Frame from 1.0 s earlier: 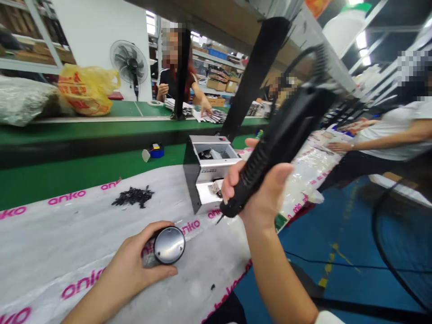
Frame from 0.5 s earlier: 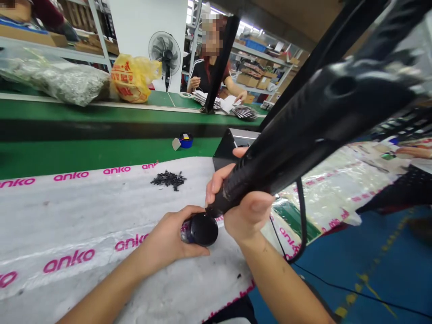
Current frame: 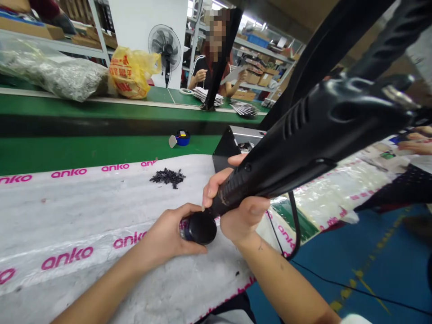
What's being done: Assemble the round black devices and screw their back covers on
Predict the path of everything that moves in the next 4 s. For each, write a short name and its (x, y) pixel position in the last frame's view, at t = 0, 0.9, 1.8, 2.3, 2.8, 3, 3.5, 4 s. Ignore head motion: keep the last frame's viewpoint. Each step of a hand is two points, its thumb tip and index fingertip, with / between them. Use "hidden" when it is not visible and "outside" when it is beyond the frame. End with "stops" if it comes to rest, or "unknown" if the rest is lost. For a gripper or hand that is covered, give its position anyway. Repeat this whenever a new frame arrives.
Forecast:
black electric screwdriver: (300, 144) (395, 137) (293, 139) (303, 154) (306, 159) (302, 167) (289, 164) (316, 164)
round blue and black device: (199, 228) (207, 227) (203, 228) (199, 222) (165, 203) (157, 209) (143, 208) (80, 145)
left hand: (208, 250)/(206, 213) (207, 245)/(208, 210) (209, 247)/(214, 212) (209, 246)/(202, 208) (149, 184)/(178, 181) (147, 181)/(176, 184) (137, 178)/(166, 181) (100, 142)/(71, 132)
right hand: (256, 203)/(231, 167) (412, 156)/(315, 134) (257, 209)/(226, 169) unknown

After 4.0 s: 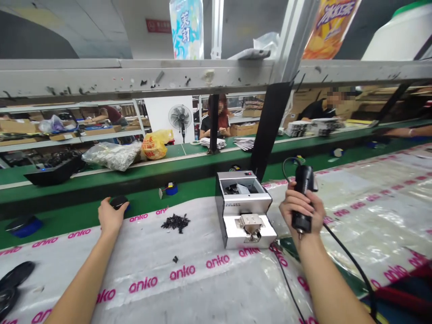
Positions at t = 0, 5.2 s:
round blue and black device: (119, 204) (69, 216)
left hand: (130, 200)/(116, 196) (178, 222)/(181, 225)

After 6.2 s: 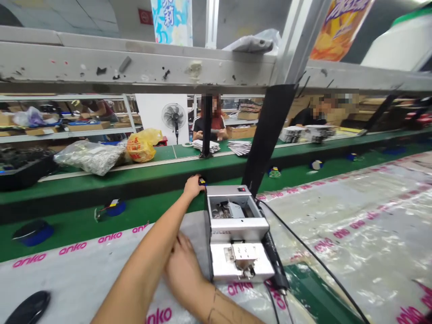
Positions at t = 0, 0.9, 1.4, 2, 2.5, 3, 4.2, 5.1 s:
round blue and black device with wired circuit board: (201, 183) (153, 309) (153, 312) (153, 316) (160, 304) (160, 299) (154, 304) (151, 286)
left hand: (209, 181)/(206, 177) (147, 259)/(154, 248) (146, 266)/(150, 255) (149, 278)/(152, 274) (141, 280)/(144, 274) (149, 284)/(158, 277) (155, 285)/(158, 284) (135, 263)/(138, 259)
right hand: (159, 254)/(157, 241) (150, 309)/(139, 295) unknown

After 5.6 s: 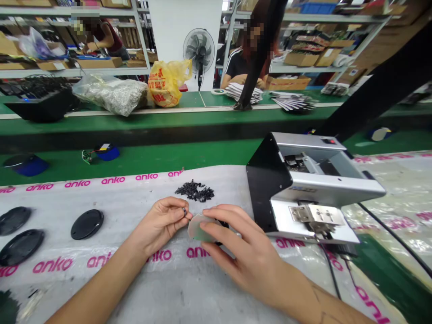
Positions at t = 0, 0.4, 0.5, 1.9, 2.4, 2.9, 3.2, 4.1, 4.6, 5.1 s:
round blue and black device with wired circuit board: (213, 234) (210, 236) (210, 236) (211, 231) (202, 222) (205, 221) (204, 221) (203, 228) stops
left hand: (185, 212)/(182, 206) (191, 210)/(192, 220) (191, 209)/(192, 220) (218, 255)/(208, 195) (209, 237)/(206, 219) (196, 214)/(201, 198) (202, 206)/(201, 196) (198, 214)/(207, 208) (202, 216)/(207, 209) (202, 216)/(207, 208)
right hand: (211, 242)/(202, 230) (209, 242)/(200, 230) (209, 240)/(200, 230) (218, 230)/(205, 207) (219, 231)/(213, 213) (220, 224)/(214, 202) (220, 228)/(211, 207) (212, 236)/(199, 222) stops

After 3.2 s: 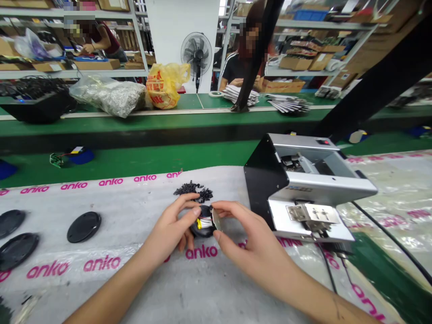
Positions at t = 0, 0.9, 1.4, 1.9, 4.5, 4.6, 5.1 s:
round blue and black device with wired circuit board: (203, 221) (202, 229) (203, 228) (205, 227) hidden (209, 241) (218, 254)
round black back cover: hidden hidden hidden hidden outside outside (252, 265)
left hand: (202, 206)/(200, 197) (197, 215)/(207, 209) (201, 217)/(206, 210) (201, 216)/(206, 209) unknown
right hand: (219, 229)/(210, 207) (212, 237)/(199, 222) (211, 233)/(198, 225) (213, 234)/(200, 223) outside/(156, 273) outside/(242, 272) (254, 291)/(261, 266)

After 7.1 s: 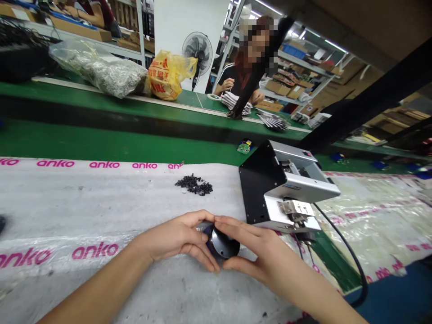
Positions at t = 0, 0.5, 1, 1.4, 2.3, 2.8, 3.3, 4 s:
black electric screwdriver: (306, 237) (306, 237) (329, 217) outside outside (392, 187) (385, 167) hidden
left hand: (215, 242)/(222, 227) (234, 238)/(227, 233) (242, 238)/(223, 228) (241, 237)/(222, 228) (238, 240)/(229, 237) (237, 242)/(228, 232) (245, 248)/(231, 225) (232, 269)/(236, 230)
right hand: (226, 265)/(212, 226) (250, 261)/(242, 226) (344, 200)/(313, 199) unknown

